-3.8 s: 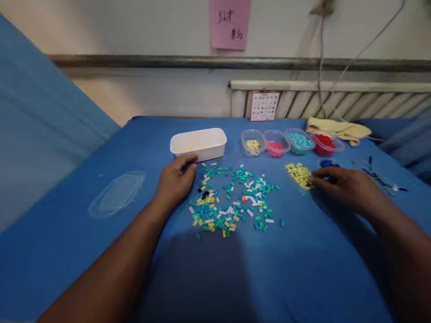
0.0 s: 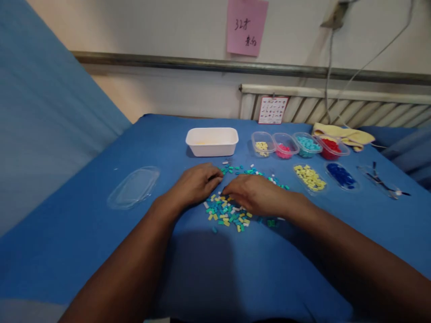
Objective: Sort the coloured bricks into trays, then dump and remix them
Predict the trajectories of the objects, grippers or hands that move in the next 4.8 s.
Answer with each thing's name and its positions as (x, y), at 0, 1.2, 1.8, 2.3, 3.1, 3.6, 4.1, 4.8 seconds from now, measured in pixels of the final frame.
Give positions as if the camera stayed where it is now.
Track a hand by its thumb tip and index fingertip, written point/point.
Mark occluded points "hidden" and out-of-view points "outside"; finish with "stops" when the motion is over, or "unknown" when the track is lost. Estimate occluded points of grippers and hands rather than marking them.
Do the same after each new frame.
few yellow bricks: hidden hidden (215, 184) (228, 171) (237, 176) (309, 164) hidden hidden
left hand: (220, 180)/(221, 182) (213, 181)/(220, 179) (213, 187)/(215, 187) (233, 176)/(226, 174) (243, 179)/(238, 178) (238, 172)/(234, 173) (232, 168)/(229, 168) (231, 196)/(232, 198)
right hand: (231, 198)/(223, 199) (254, 173)/(249, 172) (241, 182)/(236, 183) (235, 181)/(230, 172) (238, 180)/(236, 179) (312, 164)/(309, 164) (307, 165)/(302, 162) (284, 183)/(276, 180)

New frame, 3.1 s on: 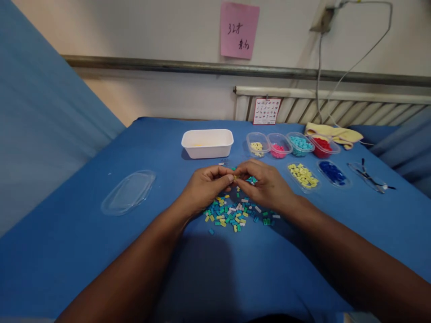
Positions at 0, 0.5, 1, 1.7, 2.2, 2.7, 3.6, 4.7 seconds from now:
pile of mixed small bricks: (236, 208) (236, 208) (236, 208) (236, 208) (240, 197) (239, 196) (244, 195) (244, 195)
few yellow bricks: (233, 177) (303, 163) hidden hidden hidden hidden hidden hidden
left hand: (239, 179)/(235, 179) (234, 173)/(230, 174) (228, 169)/(225, 169) (228, 197)/(230, 199) (217, 181)/(222, 181) (217, 188)/(222, 189) (216, 200)/(226, 203) (225, 204)/(227, 209)
right hand: (234, 181)/(232, 180) (305, 163)/(303, 163) (301, 164)/(297, 161) (279, 182)/(271, 180) (255, 216)/(241, 203) (255, 233)/(237, 222) (266, 213)/(255, 212) (263, 217)/(254, 218)

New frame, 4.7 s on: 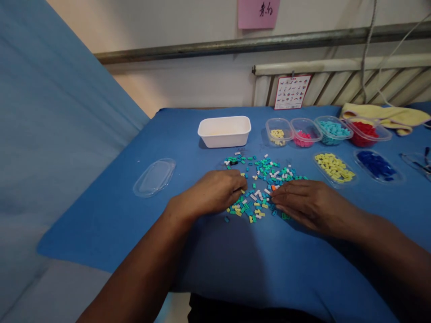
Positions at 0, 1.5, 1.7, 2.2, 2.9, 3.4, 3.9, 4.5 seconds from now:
few yellow bricks: (242, 190) (269, 185) (267, 187) (268, 184) (333, 160) hidden hidden hidden
small cream brick: hidden hidden hidden hidden (245, 163) (270, 131) hidden hidden
left hand: (240, 192)/(241, 197) (274, 188)/(272, 182) (272, 191)/(273, 185) (274, 188)/(273, 186) (247, 164)/(245, 159) (272, 136)/(271, 132) (257, 164)/(263, 168) (256, 172)/(258, 173)
right hand: (279, 209)/(270, 208) (273, 191)/(267, 186) (271, 193)/(267, 187) (269, 187)/(269, 188) (337, 164)/(334, 160) (341, 152)/(338, 149) stops

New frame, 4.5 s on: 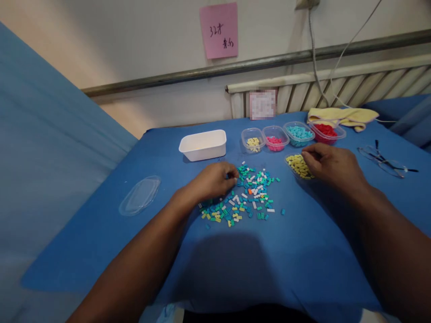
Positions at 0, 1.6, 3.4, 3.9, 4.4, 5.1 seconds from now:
left hand: (234, 181)/(237, 182) (211, 198)/(216, 200) (209, 198)/(211, 200) (213, 198)/(215, 200) (222, 187)/(223, 189) (250, 188)/(246, 187)
right hand: (304, 154)/(303, 153) (282, 177)/(278, 176) unknown

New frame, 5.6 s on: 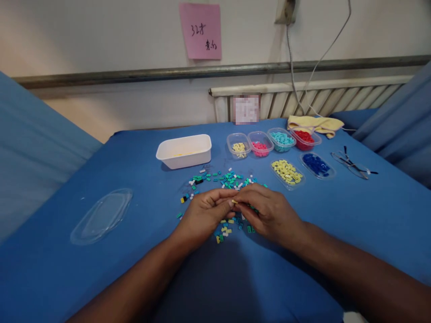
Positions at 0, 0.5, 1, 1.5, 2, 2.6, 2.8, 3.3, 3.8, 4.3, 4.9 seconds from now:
pile of mixed small bricks: (224, 188) (224, 188) (224, 188) (223, 197) (226, 200) (229, 199) (231, 199) (226, 197) stops
few yellow bricks: (234, 203) (293, 160) hidden hidden hidden hidden hidden hidden hidden hidden hidden
left hand: (242, 200)/(239, 195) (215, 183)/(213, 182) (191, 237)/(190, 229) (213, 224)/(213, 226) (206, 208)/(209, 213) (217, 211)/(225, 211) (218, 216)/(224, 217) (209, 208)/(213, 209) (187, 181)/(192, 178) stops
right hand: (239, 206)/(231, 205) (292, 163)/(289, 161) (290, 170)/(290, 168) (227, 231)/(216, 233) (247, 202)/(242, 202) (245, 206)/(234, 203) (250, 205)/(239, 203) (253, 199)/(247, 198) (248, 193)/(248, 194) (248, 196)/(243, 195) (246, 201)/(243, 204)

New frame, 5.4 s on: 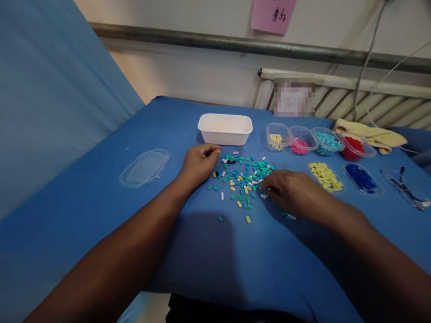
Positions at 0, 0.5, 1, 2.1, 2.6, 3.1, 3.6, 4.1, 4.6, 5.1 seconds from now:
small yellow brick: (248, 219) (248, 219) (248, 219) (248, 219) (248, 219) (248, 219) (248, 219) (248, 219) (250, 219) (259, 201)
left hand: (220, 151)/(223, 151) (221, 152)/(224, 151) (222, 153)/(225, 152) (223, 150)/(222, 149) (223, 151)/(223, 150) (238, 168)/(241, 169) (248, 191)/(250, 194) (250, 193)/(247, 200) (242, 194)/(238, 198) (250, 184)/(250, 187)
right hand: (273, 190)/(263, 193) (276, 195)/(267, 199) (277, 191)/(274, 198) (325, 166)/(321, 167) (332, 172)/(327, 171) (283, 174)/(278, 175) (264, 188)/(263, 188) (264, 190)/(259, 192) (250, 222)/(248, 225) (257, 205)/(253, 206)

